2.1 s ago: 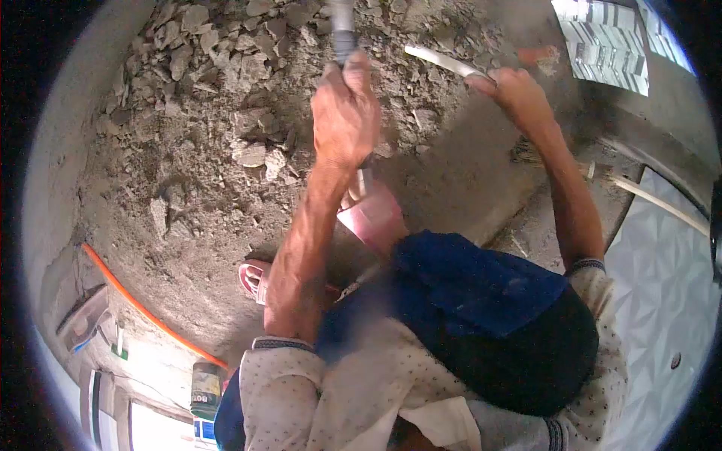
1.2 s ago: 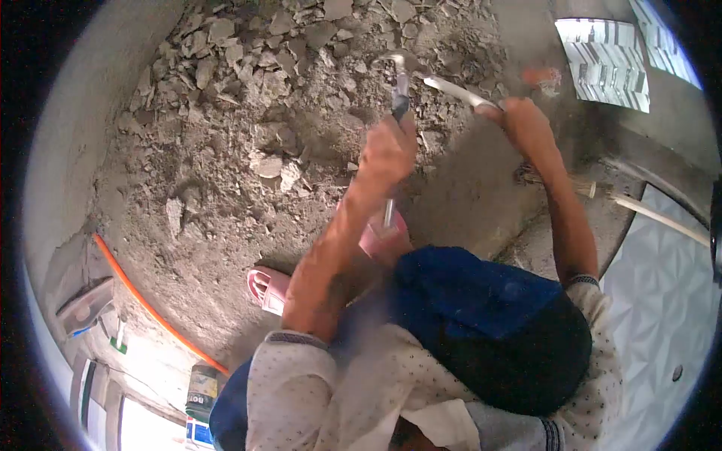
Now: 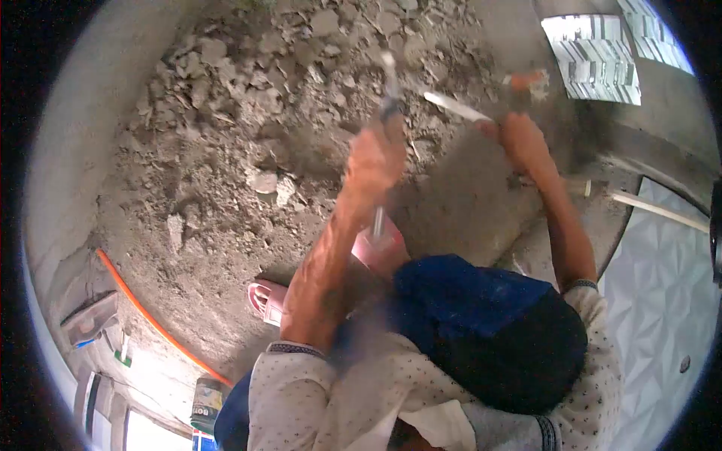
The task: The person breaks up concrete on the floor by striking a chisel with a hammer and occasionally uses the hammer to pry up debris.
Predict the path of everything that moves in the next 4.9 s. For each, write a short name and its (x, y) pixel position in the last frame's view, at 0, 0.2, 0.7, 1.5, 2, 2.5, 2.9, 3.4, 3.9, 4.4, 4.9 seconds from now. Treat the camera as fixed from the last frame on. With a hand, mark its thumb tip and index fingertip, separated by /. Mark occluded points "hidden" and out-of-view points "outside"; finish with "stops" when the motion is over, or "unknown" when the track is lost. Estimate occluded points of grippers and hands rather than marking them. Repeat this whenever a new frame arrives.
claw hammer: (389, 107) (375, 105) (400, 111) (346, 70) (344, 62) (350, 55) (396, 104) (419, 137) (390, 144) (424, 178) (429, 146)
chisel with white pipe handle: (459, 108) (460, 109) (464, 114) (471, 118) (470, 118) (470, 117) (471, 117) (481, 124) (501, 143) (485, 157) (486, 148)
left hand: (396, 123)/(380, 129) (391, 111)/(382, 121) (413, 139)/(393, 134) (380, 75)/(374, 99) (370, 68)/(374, 95) (373, 60)/(382, 92) (411, 116)/(397, 125) (423, 154)/(414, 146) (389, 155)/(383, 175) (432, 197)/(416, 189) (443, 154)/(423, 157)
right hand: (482, 123)/(509, 133) (482, 126)/(505, 134) (485, 132)/(505, 137) (490, 137)/(513, 141) (493, 135)/(511, 138) (492, 132)/(513, 138) (491, 129)/(513, 135) (501, 135)/(518, 138) (498, 164)/(492, 168) (486, 181)/(477, 192) (475, 168)/(469, 172)

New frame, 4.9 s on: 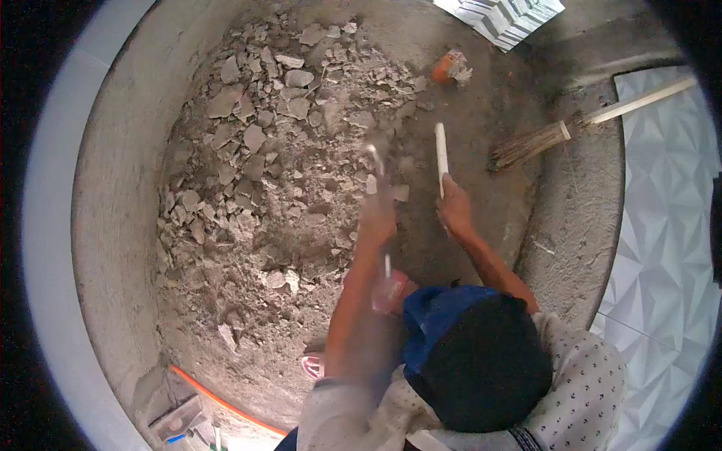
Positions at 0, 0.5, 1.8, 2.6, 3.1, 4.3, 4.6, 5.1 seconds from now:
claw hammer: (382, 192) (305, 195) (379, 174) (360, 162) (386, 166) (384, 164) (381, 164) (331, 205)
chisel with white pipe handle: (442, 159) (421, 133) (423, 135) (429, 134) (431, 135) (435, 134) (446, 135) (463, 157)
left hand: (395, 193)/(386, 202) (314, 198)/(322, 212) (392, 182)/(380, 191) (372, 165)/(371, 179) (395, 175)/(376, 173) (391, 171)/(387, 183) (395, 177)/(386, 183) (337, 213)/(331, 235)
right hand: (440, 183)/(440, 188) (441, 156)/(449, 164) (443, 142)/(461, 136) (453, 140)/(474, 135) (455, 143)/(478, 143) (457, 137)/(477, 132) (469, 142)/(490, 143) (472, 182)/(476, 193)

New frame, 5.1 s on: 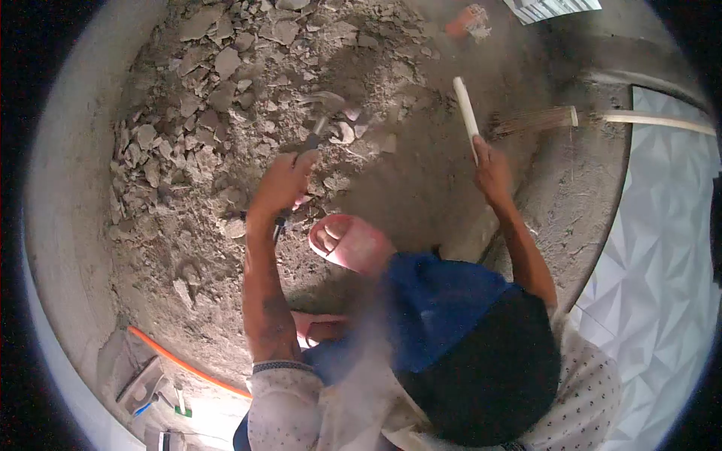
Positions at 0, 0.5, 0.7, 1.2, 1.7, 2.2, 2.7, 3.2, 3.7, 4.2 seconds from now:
claw hammer: (309, 145) (310, 143) (300, 143) (284, 138) (333, 157) (328, 149) (328, 142) (318, 134) (309, 127) (303, 123)
chisel with white pipe handle: (467, 115) (456, 116) (399, 152) (429, 123) (414, 123) stops
left hand: (315, 155)/(304, 180) (319, 151)/(307, 175) (309, 153)/(300, 174) (290, 149)/(286, 163) (339, 168)/(327, 179) (338, 168)/(330, 166) (334, 161)/(325, 163) (330, 155)/(317, 160) (327, 148)/(313, 157) (320, 144)/(315, 151)
right hand: (473, 143)/(473, 156) (453, 151)/(452, 150) (426, 179)/(423, 176) (455, 144)/(470, 147) (440, 139)/(465, 140) (444, 139)/(464, 138) (439, 135)/(467, 138) (440, 139)/(468, 142) (443, 139)/(468, 138) (443, 137)/(472, 143)

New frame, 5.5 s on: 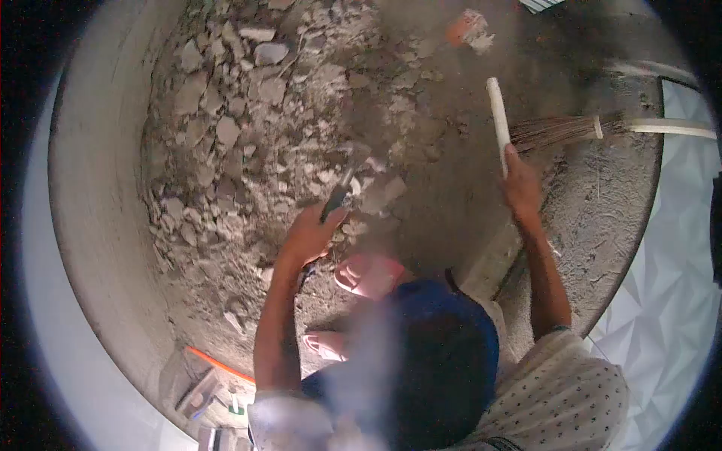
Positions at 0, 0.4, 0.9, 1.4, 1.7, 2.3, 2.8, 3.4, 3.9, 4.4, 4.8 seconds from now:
claw hammer: (335, 200) (318, 198) (391, 178) (297, 132) (285, 139) (302, 179) (305, 183) (382, 158) (375, 164) (385, 168) (394, 150)
chisel with white pipe handle: (500, 122) (422, 128) (483, 110) (477, 118) (460, 111) (430, 95) (426, 101) (437, 101) (440, 106) (454, 104) (466, 104)
left hand: (343, 210)/(334, 217) (324, 215)/(314, 222) (403, 191)/(396, 196) (310, 135)/(316, 144) (299, 144)/(299, 155) (315, 176)/(328, 184) (343, 177)/(353, 182) (388, 170)/(381, 182) (405, 171)/(397, 177) (410, 172)/(409, 180) (414, 156)/(409, 167)
right hand: (503, 155)/(506, 171) (433, 149)/(421, 169) (480, 136)/(465, 152) (486, 158)/(489, 168) (489, 140)/(496, 136) (464, 103)/(472, 83) (459, 107)/(471, 92) (461, 106)/(474, 91) (466, 116)/(488, 102) (496, 107)/(500, 102) (493, 116)/(510, 103)

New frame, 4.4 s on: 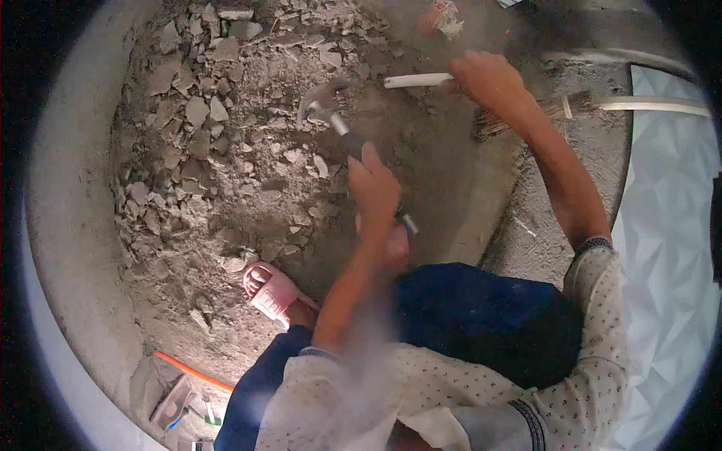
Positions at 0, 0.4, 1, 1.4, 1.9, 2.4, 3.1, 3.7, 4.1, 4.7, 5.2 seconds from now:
claw hammer: (353, 144) (363, 123) (367, 119) (379, 115) (307, 93) (308, 87) (375, 123) (253, 84) (321, 87) (350, 142) (349, 145)
chisel with white pipe handle: (423, 79) (435, 80) (437, 80) (455, 76) (444, 99) (441, 100) (446, 103) (436, 107) (429, 103) (431, 110) (427, 111)
left hand: (379, 146)/(378, 157) (383, 127)/(378, 142) (385, 130)/(383, 139) (387, 125)/(378, 136) (316, 105)/(325, 128) (340, 96)/(347, 117) (386, 135)/(368, 143) (263, 92)/(285, 114) (333, 102)/(326, 128) (364, 130)/(349, 134) (362, 167)/(361, 153)
right hand: (465, 80)/(469, 77) (462, 91)/(478, 80) (465, 91)/(484, 81) (480, 86)/(502, 90) (470, 121)/(484, 123) (466, 118)/(481, 117) (465, 116)/(483, 114) (457, 130)/(473, 132) (453, 123)/(472, 124) (461, 134)/(470, 136) (444, 129)/(459, 123)

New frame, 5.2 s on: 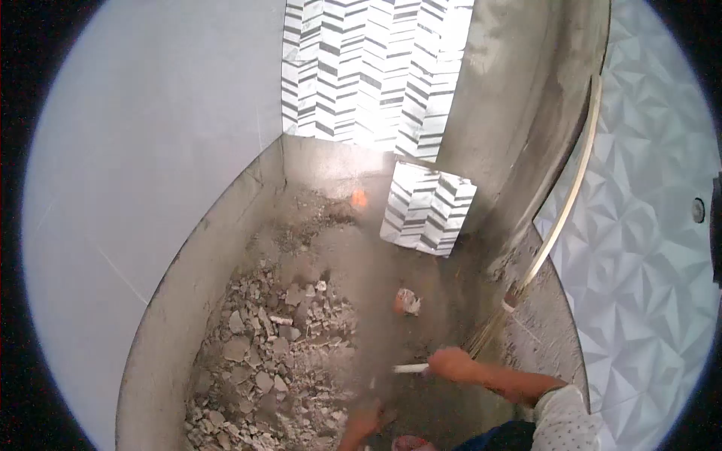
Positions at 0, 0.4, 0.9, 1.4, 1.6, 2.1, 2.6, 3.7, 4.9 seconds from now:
claw hammer: (370, 400) (374, 395) (373, 420) (371, 450) (351, 401) (338, 395) (344, 363) (366, 339) (341, 340)
chisel with white pipe handle: (414, 368) (415, 369) (417, 365) (426, 340) (425, 365) (422, 368) (426, 368) (422, 363) (415, 367)
left hand: (381, 411)/(379, 404) (379, 411)/(380, 402) (391, 385)/(387, 385) (385, 403)/(380, 408) (358, 406)/(356, 416) (346, 396)/(343, 408) (352, 367)/(350, 378) (378, 351)/(367, 350) (351, 343)/(350, 357)
right hand: (427, 374)/(437, 366) (423, 371)/(437, 362) (433, 361)/(438, 354) (440, 365)/(443, 363) (433, 381)/(441, 383) (435, 381)/(444, 383) (439, 381)/(451, 381) (435, 373)/(448, 374) (429, 376)/(441, 372)

